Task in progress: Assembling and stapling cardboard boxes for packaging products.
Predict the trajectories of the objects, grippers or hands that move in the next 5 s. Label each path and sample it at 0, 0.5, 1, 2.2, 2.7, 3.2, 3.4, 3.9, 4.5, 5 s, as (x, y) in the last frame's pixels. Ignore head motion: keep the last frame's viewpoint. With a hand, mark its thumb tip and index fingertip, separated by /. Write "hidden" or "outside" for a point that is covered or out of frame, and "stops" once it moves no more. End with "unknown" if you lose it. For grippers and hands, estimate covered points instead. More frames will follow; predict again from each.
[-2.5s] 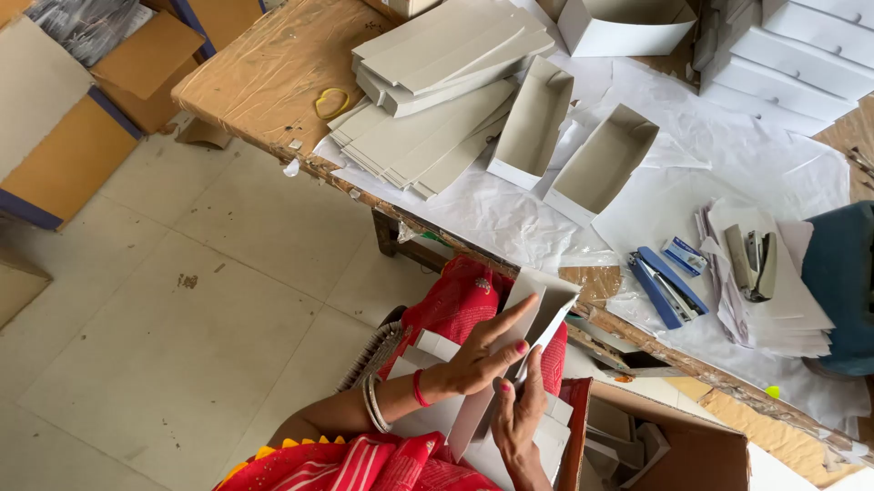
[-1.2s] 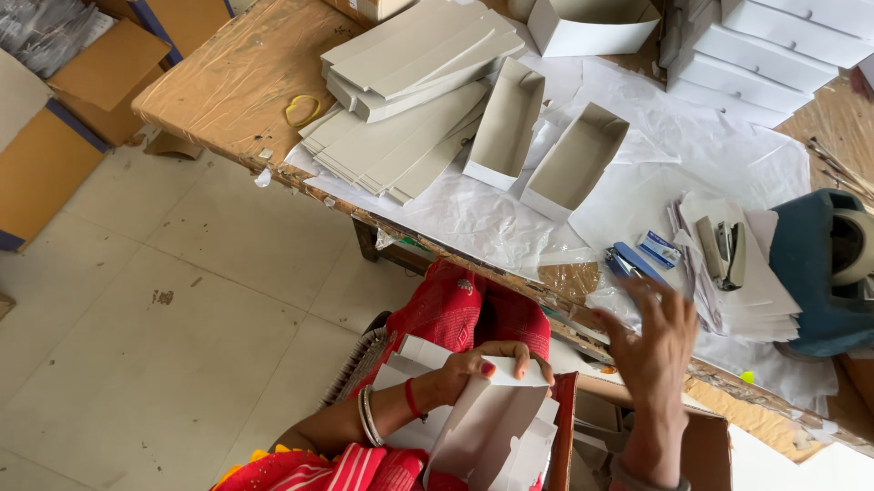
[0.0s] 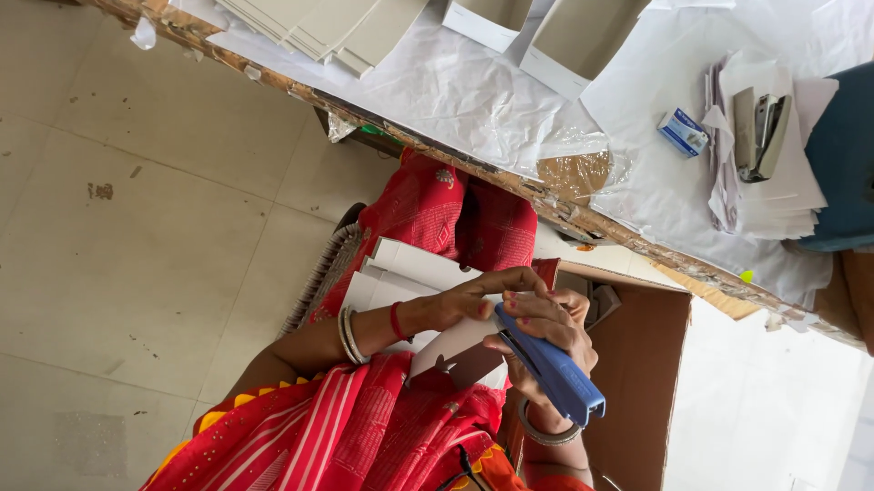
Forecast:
blue stapler: (549, 366) (592, 347) (677, 165) (677, 165) (656, 124) (624, 340) (521, 368) (556, 345) (672, 170) (719, 147)
white cardboard box: (462, 352) (475, 336) (507, 248) (480, 329) (475, 334) (464, 344) (451, 356) (463, 343) (537, 250) outside
white cardboard box: hidden hidden (457, 353) (457, 353) (457, 353) (457, 353) (457, 353) (457, 353) (457, 353) (461, 296)
left hand: (486, 310)/(540, 297) (484, 308)/(514, 297) (387, 254)/(355, 125) (500, 312)/(497, 296) (497, 311)/(518, 301) (481, 298)/(511, 292) (481, 319)/(515, 307) (468, 309)/(516, 270) (477, 300)/(494, 194) (456, 290)/(478, 264)
right hand: (484, 339)/(526, 321) (524, 323)/(565, 303) (635, 221)/(705, 181) (562, 288)/(542, 286) (625, 142)/(674, 104) (564, 340)/(628, 300) (473, 349)/(523, 329) (498, 339)/(549, 319) (641, 200)/(691, 153) (484, 304)/(492, 275)

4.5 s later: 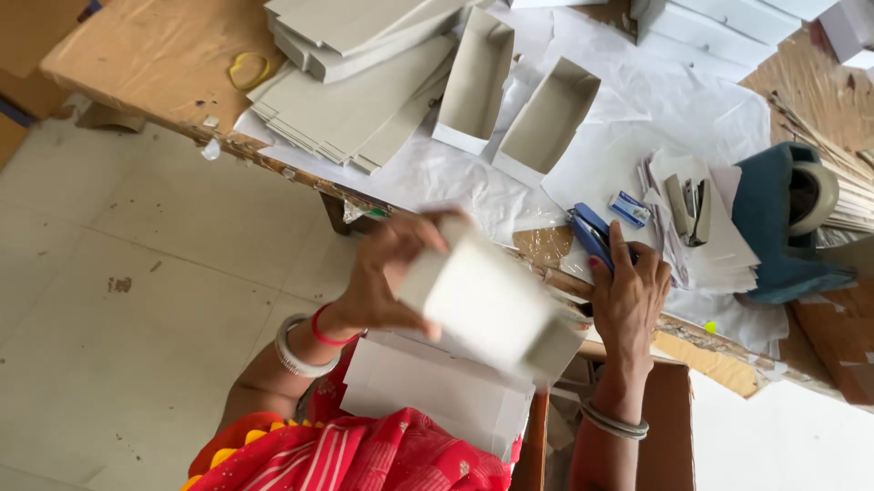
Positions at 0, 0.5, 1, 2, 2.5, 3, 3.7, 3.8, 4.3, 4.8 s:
blue stapler: (595, 235) (617, 215) (617, 215) (617, 215) (617, 215) (617, 215) (617, 215) (599, 214) (559, 369) (551, 370)
white cardboard box: (492, 300) (557, 88) stops
white cardboard box: (434, 396) (449, 362) (439, 363) (497, 333) (483, 349) (482, 367) (476, 382) (477, 382) (469, 384) (464, 389)
left hand: (442, 340)/(450, 254) (443, 355)/(462, 330) (429, 386)/(437, 370) (491, 306)/(499, 260) (486, 333)/(504, 285) (489, 331)/(488, 313) (478, 341)/(502, 335) (475, 340)/(503, 334) (480, 353)/(509, 344) (479, 358)/(520, 322)
right hand: (596, 264)/(628, 225) (471, 370)/(477, 341) unknown

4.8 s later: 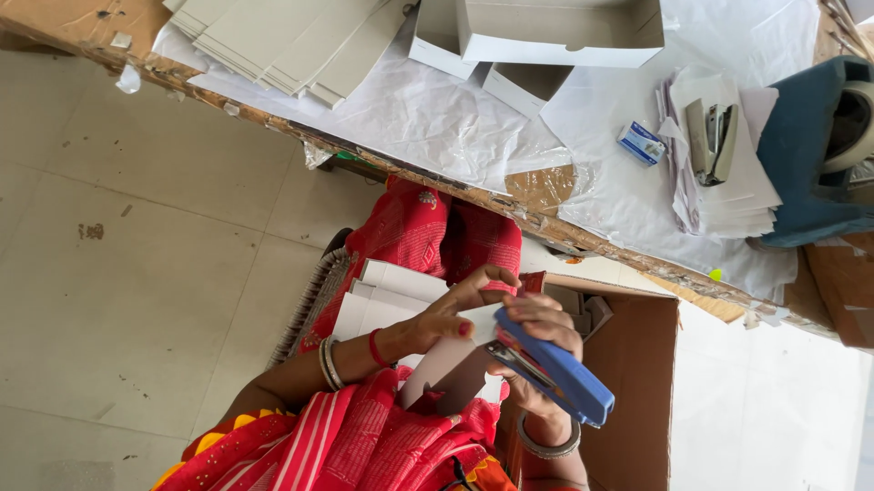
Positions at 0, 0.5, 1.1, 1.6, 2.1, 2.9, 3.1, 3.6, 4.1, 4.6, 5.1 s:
blue stapler: (552, 366) (579, 345) (603, 240) (619, 173) (619, 173) (693, 207) (652, 274) (510, 381) (539, 364) (591, 253) (640, 147)
white cardboard box: (455, 361) (464, 356) (518, 204) (483, 321) (494, 308) (465, 349) (458, 356) (440, 382) (453, 363) (541, 179) outside
white cardboard box: hidden hidden (447, 369) (447, 369) (447, 369) (447, 369) (447, 369) (447, 369) (447, 369) (447, 369) (456, 319)
left hand: (470, 334)/(515, 288) (465, 334)/(497, 297) (431, 313)/(368, 222) (486, 320)/(498, 254) (488, 334)/(484, 313) (471, 328)/(496, 319) (462, 326)/(493, 312) (466, 355)/(500, 337) (459, 340)/(502, 298) (465, 226)/(445, 120) (445, 294)/(461, 282)
right hand: (483, 366)/(523, 328) (522, 341)/(550, 307) (606, 299)/(651, 201) (531, 314)/(524, 272) (541, 283)/(528, 275) (667, 209)/(686, 167) (668, 301)/(663, 251) (460, 364)/(500, 349) (498, 357)/(535, 340) (603, 215)/(632, 172) (477, 304)/(480, 277)

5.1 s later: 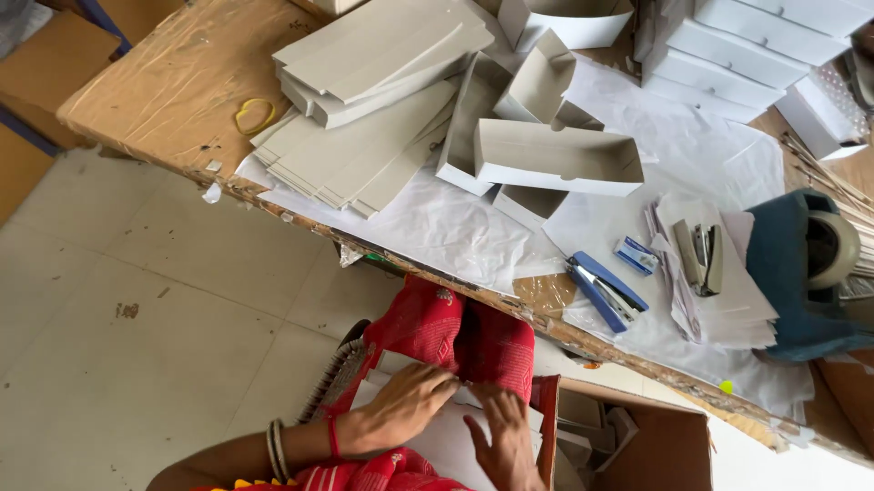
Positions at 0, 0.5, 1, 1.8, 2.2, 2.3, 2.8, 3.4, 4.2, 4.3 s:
blue stapler: (606, 291) (606, 291) (606, 291) (606, 291) (606, 291) (606, 291) (618, 287) (521, 464) (608, 369) (603, 302)
white cardboard box: (448, 430) (441, 412) (509, 356) (498, 408) (475, 432) (467, 425) (476, 433) (446, 459) (467, 441) (458, 421)
left hand: (441, 401)/(458, 390) (433, 425)/(440, 407) (470, 392)/(486, 366) (493, 417)/(497, 390) (485, 405)/(492, 398) (470, 386)/(488, 392) (479, 389)/(504, 387) (484, 435)/(521, 417) (461, 460)/(499, 414) (443, 440)/(473, 373)
right hand: (472, 416)/(477, 387) (465, 442)/(465, 426) (488, 416)/(475, 400) (562, 409)/(525, 409) (549, 396)/(543, 393) (528, 390)/(528, 390) (602, 309)/(627, 283) (471, 457)/(516, 437) (556, 380)/(589, 329) (587, 332)/(613, 283)

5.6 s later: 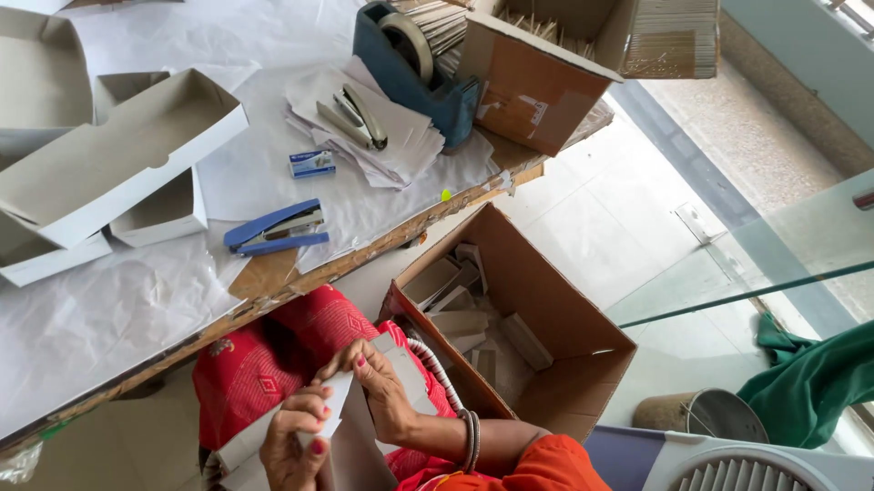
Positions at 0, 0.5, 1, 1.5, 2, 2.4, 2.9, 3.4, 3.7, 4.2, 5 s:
blue stapler: (276, 228) (263, 226) (385, 310) outside outside (323, 444) (245, 238) stops
white cardboard box: (341, 434) (331, 436) (323, 442) outside outside outside outside stops
white cardboard box: hidden hidden hidden hidden hidden hidden outside (339, 452) (353, 444) (257, 366) (313, 444)
left hand: (317, 434)/(305, 421) (282, 451)/(306, 417) outside/(363, 452) (343, 483)/(363, 438) outside/(347, 398) outside/(347, 433) (179, 307)/(116, 293) (332, 467)/(321, 423) (341, 444)/(343, 425) (282, 444)/(238, 469) (316, 422)/(321, 397)
right hand: (357, 364)/(352, 370) (274, 251)/(274, 195) (362, 355)/(363, 294) outside/(369, 462) outside/(354, 441) (358, 453)/(353, 399) (346, 251)/(342, 216) (383, 447)/(351, 412) (370, 415)/(366, 409) (369, 378)/(347, 333) (383, 360)/(369, 373)

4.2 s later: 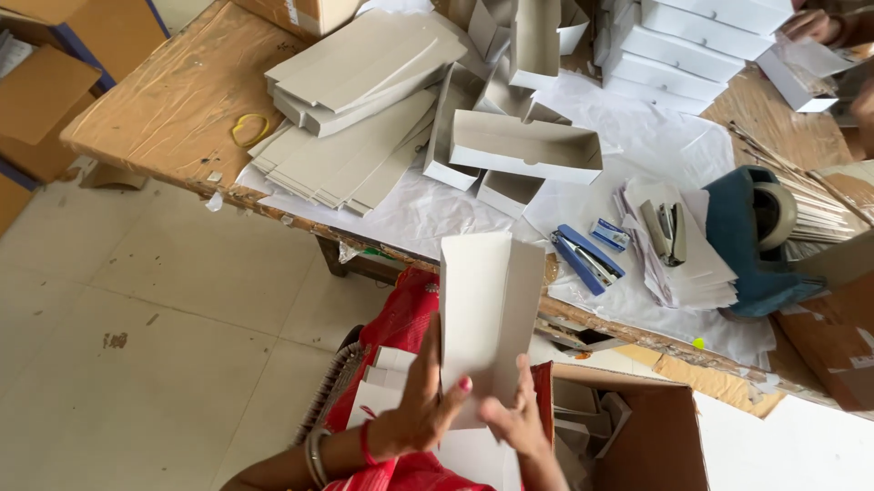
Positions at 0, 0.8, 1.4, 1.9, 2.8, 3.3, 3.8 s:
blue stapler: (587, 259) (587, 259) (587, 259) (619, 325) (492, 379) (515, 352) (564, 241)
white cardboard box: (489, 327) (468, 409) (439, 404) (438, 405) (428, 410) (438, 415) (466, 275)
left hand: (461, 389)/(461, 379) (469, 397)/(476, 384) (422, 374)/(450, 379) (447, 383)/(473, 373) (444, 407)/(493, 357) (450, 408)/(481, 389) (421, 359)/(365, 281)
right hand: (490, 404)/(494, 357) (523, 404)/(497, 400) (515, 325)/(520, 318) (629, 349)/(615, 310) (480, 431)/(530, 395) (517, 403)/(533, 350) (580, 321)/(607, 273)

